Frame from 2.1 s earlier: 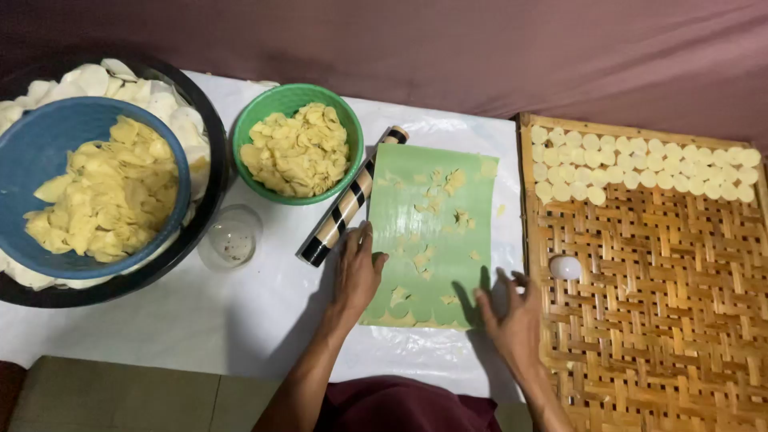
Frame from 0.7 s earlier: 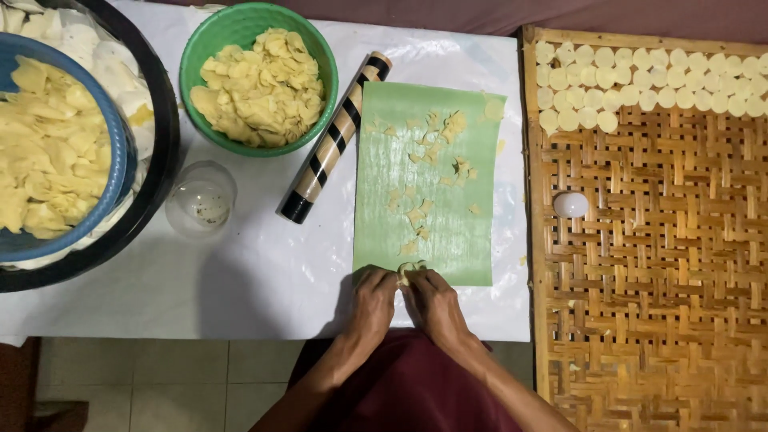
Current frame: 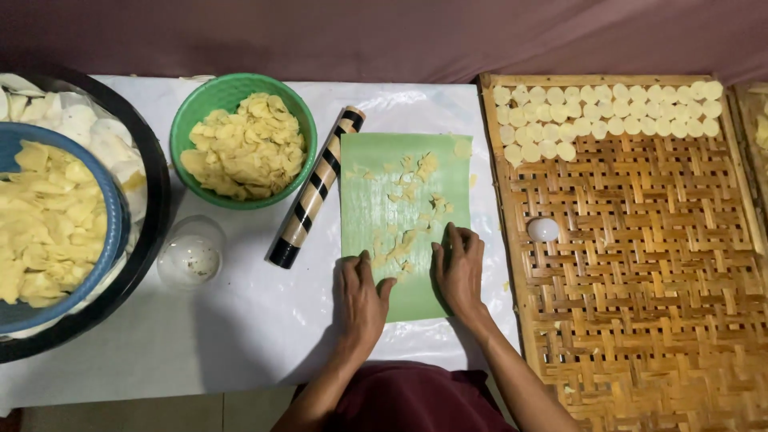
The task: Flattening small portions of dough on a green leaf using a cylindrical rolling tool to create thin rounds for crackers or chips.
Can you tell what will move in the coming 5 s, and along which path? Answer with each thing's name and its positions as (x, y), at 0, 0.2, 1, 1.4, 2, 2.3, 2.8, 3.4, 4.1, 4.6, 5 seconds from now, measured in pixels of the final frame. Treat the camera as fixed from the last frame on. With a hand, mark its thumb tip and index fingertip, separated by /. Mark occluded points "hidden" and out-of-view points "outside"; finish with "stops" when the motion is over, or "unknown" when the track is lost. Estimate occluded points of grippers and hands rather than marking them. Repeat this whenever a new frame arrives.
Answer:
black-striped rolling pin: (317, 186) (317, 186) (317, 186) (317, 186) (317, 186) (317, 186) (317, 186) (322, 169) (342, 195) (356, 197) (358, 196)
small portion of yellow dough scraps: (407, 218) (412, 230) (410, 210) (420, 206) (414, 201) (411, 202) (402, 220) (404, 210) (398, 221) stops
left hand: (395, 281)/(368, 259) (413, 259)/(417, 242) (377, 185)/(359, 170) (412, 187)/(414, 180) (397, 178)/(395, 159) (382, 183)/(384, 168) (390, 226)/(389, 218) (317, 236)/(294, 216) (351, 274)/(330, 257) (353, 271)/(334, 253) (352, 271)/(333, 250)
right hand: (437, 244)/(449, 227) (427, 244)/(420, 229) (449, 151)/(456, 135) (448, 159)/(447, 153) (450, 152)/(449, 153) (439, 156)/(447, 141) (413, 214)/(405, 212) (386, 227)/(411, 183) (423, 197)/(416, 185) (399, 260)/(415, 239) (409, 222)/(406, 216)

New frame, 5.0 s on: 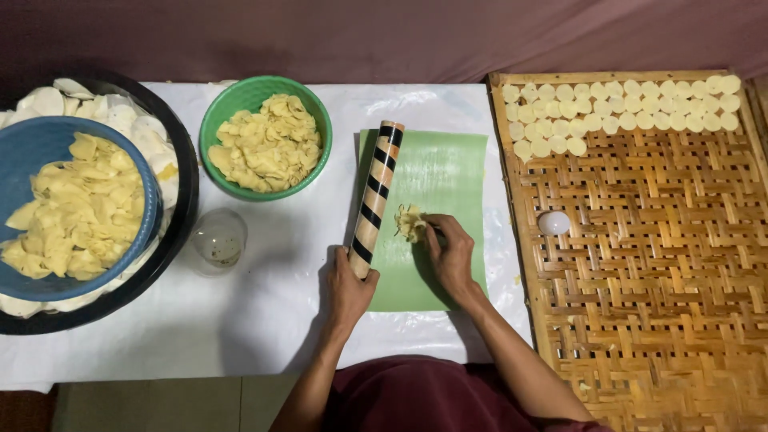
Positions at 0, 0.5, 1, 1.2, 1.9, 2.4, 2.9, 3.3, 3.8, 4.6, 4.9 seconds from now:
black-striped rolling pin: (374, 202) (372, 202) (377, 204) (379, 207) (411, 218) (407, 248) (409, 253) (412, 259) (412, 272) (411, 275) (411, 298)
small portion of yellow dough scraps: (412, 223) (417, 225) (411, 225) (415, 228) (408, 243) (406, 250) stops
left hand: (369, 273)/(351, 254) (370, 273)/(353, 253) (373, 274)/(355, 255) (373, 276)/(358, 260) (390, 268)/(371, 243) (377, 261)/(378, 239) (381, 230)/(373, 197) (384, 242)/(372, 210) (390, 263)/(372, 232) (392, 239)/(369, 205) (391, 294)/(375, 260)
right hand: (424, 225)/(420, 219) (429, 259)/(435, 245) (423, 231)/(418, 225) (436, 225)/(433, 209) (415, 256)/(415, 244) (431, 233)/(431, 213) (432, 230)/(437, 195) (431, 238)/(439, 205) (429, 266)/(446, 230) (428, 247)/(452, 214) (433, 294)/(447, 261)

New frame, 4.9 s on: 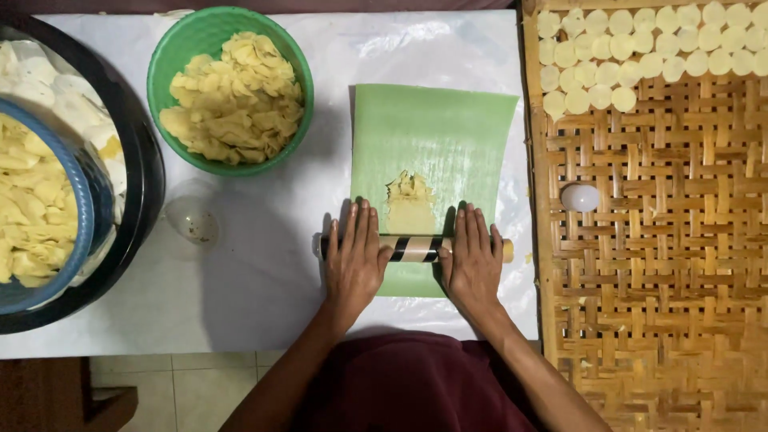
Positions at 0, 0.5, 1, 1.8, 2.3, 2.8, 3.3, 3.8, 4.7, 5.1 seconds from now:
black-striped rolling pin: (415, 248) (420, 274) (423, 252) (422, 232) (425, 265) (410, 242) (430, 233) (429, 225) (425, 194) (427, 214)
green banana leaf: (425, 192) (425, 192) (451, 216) (422, 164) (422, 164) (432, 182) (435, 226) stops
left hand: (393, 245)/(377, 209) (384, 290)/(391, 270) (399, 267)/(400, 241) (395, 200)/(372, 163) (401, 278)/(390, 243) (382, 270)/(366, 245) (397, 242)/(404, 218) (410, 228)/(398, 196) (408, 142)/(373, 102) (411, 200)/(388, 168)
right hand: (439, 246)/(458, 211) (452, 299)/(458, 274) (439, 320)/(446, 300) (447, 193)/(470, 157) (454, 272)/(469, 237) (459, 287)/(459, 278) (465, 322)/(463, 301) (437, 231)/(444, 194) (435, 136)/(459, 99) (440, 200)/(460, 161)

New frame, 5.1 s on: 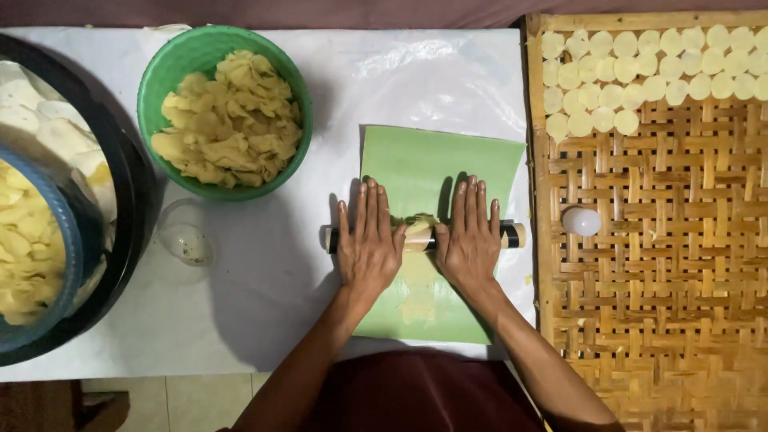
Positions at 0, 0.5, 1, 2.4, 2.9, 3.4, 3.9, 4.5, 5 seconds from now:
black-striped rolling pin: (424, 238) (433, 236) (438, 235) (417, 234) (413, 242) (415, 256) (417, 198) (426, 214) (425, 181)
left hand: (407, 223)/(384, 189) (405, 252)/(404, 226) (410, 256)/(402, 223) (409, 200)/(380, 158) (391, 200)/(372, 161) (397, 275)/(392, 243) (412, 165)/(386, 124) (406, 153)/(368, 118) (416, 186)/(405, 148)
right hand: (437, 223)/(459, 184) (464, 183)/(474, 159) (452, 246)/(475, 211) (445, 197)/(461, 159) (462, 175)/(476, 139) (446, 269)/(453, 240) (444, 154)/(464, 114) (440, 213)/(454, 180) (444, 175)/(457, 137)

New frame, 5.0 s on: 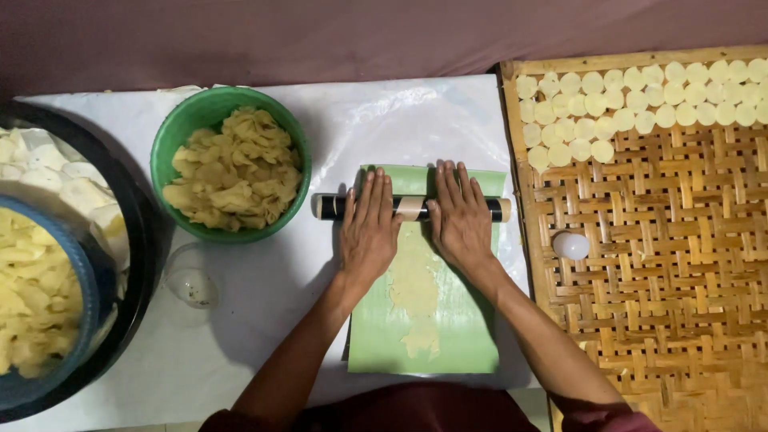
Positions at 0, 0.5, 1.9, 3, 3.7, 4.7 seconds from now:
black-striped rolling pin: (410, 208) (416, 186) (412, 247) (421, 220) (418, 251) (420, 242)
left hand: (402, 213)/(389, 179) (411, 161)/(390, 124) (408, 233)/(378, 196) (398, 243)/(383, 208) (394, 246)/(372, 212) (403, 257)/(381, 224)
right hand: (428, 201)/(436, 166) (445, 129)/(451, 116) (442, 247)/(457, 211) (458, 183)/(470, 181) (444, 244)/(459, 211) (463, 247)/(453, 218)

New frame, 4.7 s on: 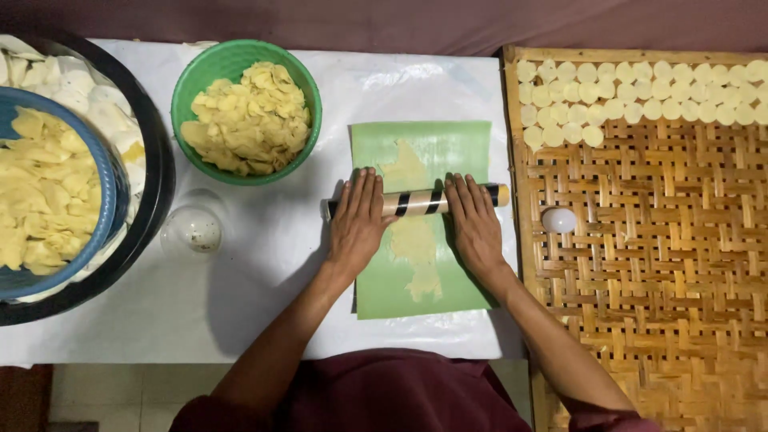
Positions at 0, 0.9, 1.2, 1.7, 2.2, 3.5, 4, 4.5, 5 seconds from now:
black-striped rolling pin: (415, 202) (413, 212) (419, 228) (418, 219) (421, 240) (429, 241) (427, 273) (413, 232) (427, 220)
left hand: (398, 216)/(380, 178) (393, 221)/(372, 189) (402, 250)/(382, 218) (402, 220)/(374, 191) (390, 221)/(370, 191) (400, 226)/(382, 194) (405, 290)/(393, 258) (385, 246)/(380, 220) (391, 246)/(397, 232)
right hand: (455, 211)/(448, 180) (443, 209)/(454, 176) (453, 242)/(465, 209) (446, 209)/(454, 195) (446, 220)/(457, 188) (456, 220)/(467, 187) (455, 299)/(460, 251) (405, 269)/(416, 188) (273, 131)/(270, 118)

